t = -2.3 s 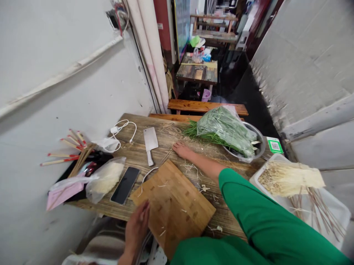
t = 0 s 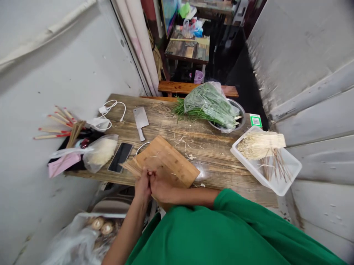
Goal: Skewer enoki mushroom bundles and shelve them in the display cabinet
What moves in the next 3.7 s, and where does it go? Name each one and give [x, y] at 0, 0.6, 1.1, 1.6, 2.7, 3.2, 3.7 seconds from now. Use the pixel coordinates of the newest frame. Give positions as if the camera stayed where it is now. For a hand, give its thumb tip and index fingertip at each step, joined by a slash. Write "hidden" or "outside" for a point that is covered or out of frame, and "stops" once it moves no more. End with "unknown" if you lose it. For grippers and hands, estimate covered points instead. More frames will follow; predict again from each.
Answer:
bundle of bare bamboo skewers: [138, 172] [119, 198] [109, 208] [113, 214] [143, 172] [147, 152] [148, 152]
small pile of enoki scraps: [184, 144] [184, 144] [184, 144] [184, 144] [179, 143] [189, 156] hidden
left hand: [145, 167]/[148, 172] [120, 184]/[119, 190] [109, 193]/[108, 199] [113, 197]/[111, 206] [149, 170]/[146, 172] [153, 148]/[154, 148] [158, 148]/[154, 147]
right hand: [151, 182]/[148, 175] [176, 179]/[176, 163] [180, 168]/[184, 154] [142, 173]/[143, 159] [178, 155]/[179, 145] [170, 135]/[168, 132] unknown

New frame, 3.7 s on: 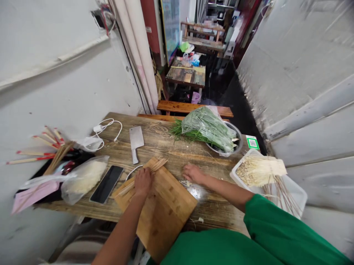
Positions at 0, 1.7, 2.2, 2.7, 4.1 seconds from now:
bundle of bare bamboo skewers: [142, 178] [147, 166] stops
wooden cutting board: [155, 208] [154, 195] [150, 195] stops
small pile of enoki scraps: hidden [195, 190] [195, 190] [194, 195] [205, 203]
left hand: [153, 173]/[149, 172] [132, 219]/[133, 226] unknown

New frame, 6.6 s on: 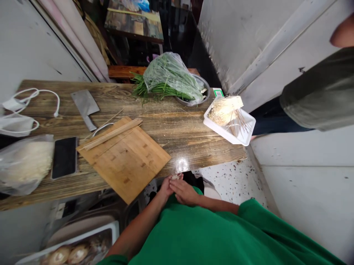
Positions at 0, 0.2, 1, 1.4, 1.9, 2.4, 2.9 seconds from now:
small pile of enoki scraps: [175, 177] [173, 179] [174, 180] [169, 184] [136, 181] [144, 191] [174, 161]
right hand: [178, 191]/[171, 182] [177, 192]/[171, 182] [182, 166]/[176, 158] [162, 136]/[163, 136] [135, 196]/[140, 193] [136, 220]/[141, 210] [226, 192]/[221, 192]

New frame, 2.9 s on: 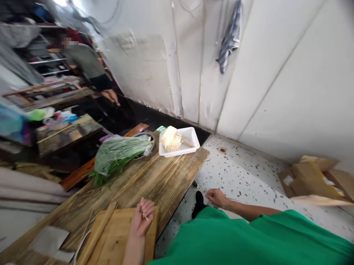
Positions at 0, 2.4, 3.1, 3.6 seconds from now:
left hand: [147, 199]/[141, 207] [217, 135]/[219, 135] [177, 161]/[181, 162] [185, 139]/[185, 138]
right hand: [208, 196]/[206, 199] [197, 128]/[197, 131] [183, 133]/[184, 136] [184, 136]/[185, 138]

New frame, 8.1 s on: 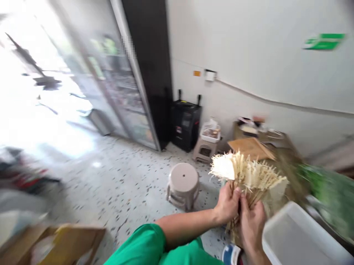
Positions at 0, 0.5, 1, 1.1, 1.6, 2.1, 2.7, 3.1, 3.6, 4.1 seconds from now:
bunch of skewered enoki mushrooms: [246, 179] [95, 164] [58, 149] [63, 138] [60, 117] [37, 109] [34, 99] [18, 95] [3, 90] [11, 88]
left hand: [238, 188]/[241, 188] [88, 174]/[97, 171] unknown
right hand: [240, 193]/[243, 195] [95, 175]/[105, 171] [59, 155]/[68, 154] [65, 144]/[72, 144] [62, 120]/[68, 121] [39, 111]/[44, 112] [36, 101]/[40, 103] [20, 96]/[22, 96] [4, 91]/[6, 91] [10, 88]/[14, 89]

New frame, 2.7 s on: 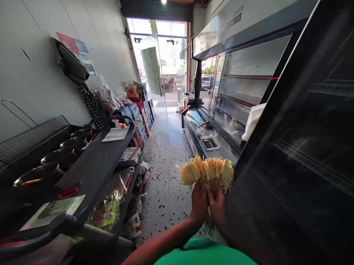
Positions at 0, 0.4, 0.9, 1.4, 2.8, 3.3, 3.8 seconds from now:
bunch of skewered enoki mushrooms: [207, 176] [187, 134] [178, 114] [183, 106] [184, 94] [189, 94] [189, 91]
left hand: [204, 185]/[206, 182] [186, 138]/[188, 138] [177, 117]/[179, 118] [181, 108]/[183, 110] [182, 94]/[184, 96] [187, 94]/[188, 95] [187, 91]/[188, 92]
right hand: [209, 188]/[211, 185] [189, 139]/[190, 139] [178, 117]/[179, 117] [182, 108]/[184, 109] unknown

